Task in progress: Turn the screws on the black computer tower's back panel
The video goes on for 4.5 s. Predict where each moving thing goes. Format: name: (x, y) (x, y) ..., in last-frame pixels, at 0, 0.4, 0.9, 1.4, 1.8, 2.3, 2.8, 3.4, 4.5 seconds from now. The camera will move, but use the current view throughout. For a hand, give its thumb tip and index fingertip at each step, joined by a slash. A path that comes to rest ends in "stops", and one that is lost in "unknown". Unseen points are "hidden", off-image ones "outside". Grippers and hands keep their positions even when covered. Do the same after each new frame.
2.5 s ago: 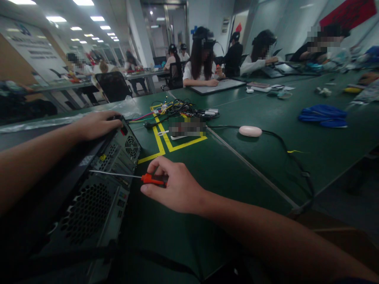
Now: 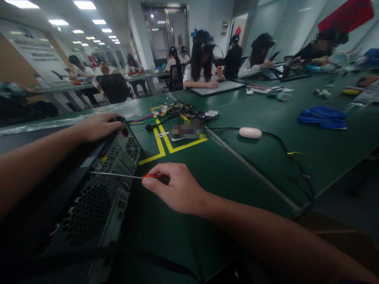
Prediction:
right hand: (142, 182)/(145, 185) (144, 190)/(149, 180) stops

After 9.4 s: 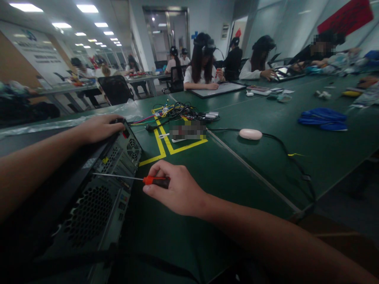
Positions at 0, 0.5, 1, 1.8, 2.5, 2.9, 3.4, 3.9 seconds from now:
right hand: (144, 189)/(149, 182) (142, 186)/(146, 182) (144, 189)/(149, 180) (142, 184)/(148, 178) (144, 186)/(151, 177) (144, 186)/(151, 178) (144, 180)/(148, 182) (145, 188)/(149, 178)

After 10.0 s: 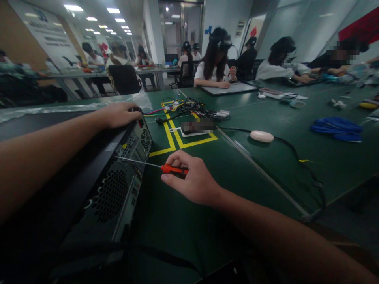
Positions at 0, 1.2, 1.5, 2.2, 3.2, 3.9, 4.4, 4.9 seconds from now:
right hand: (162, 178)/(167, 168) (163, 176)/(167, 169) (163, 175)/(167, 168) (163, 177)/(167, 168) (161, 174)/(166, 168) (163, 169)/(163, 167) (162, 176)/(167, 168) (162, 176)/(167, 168)

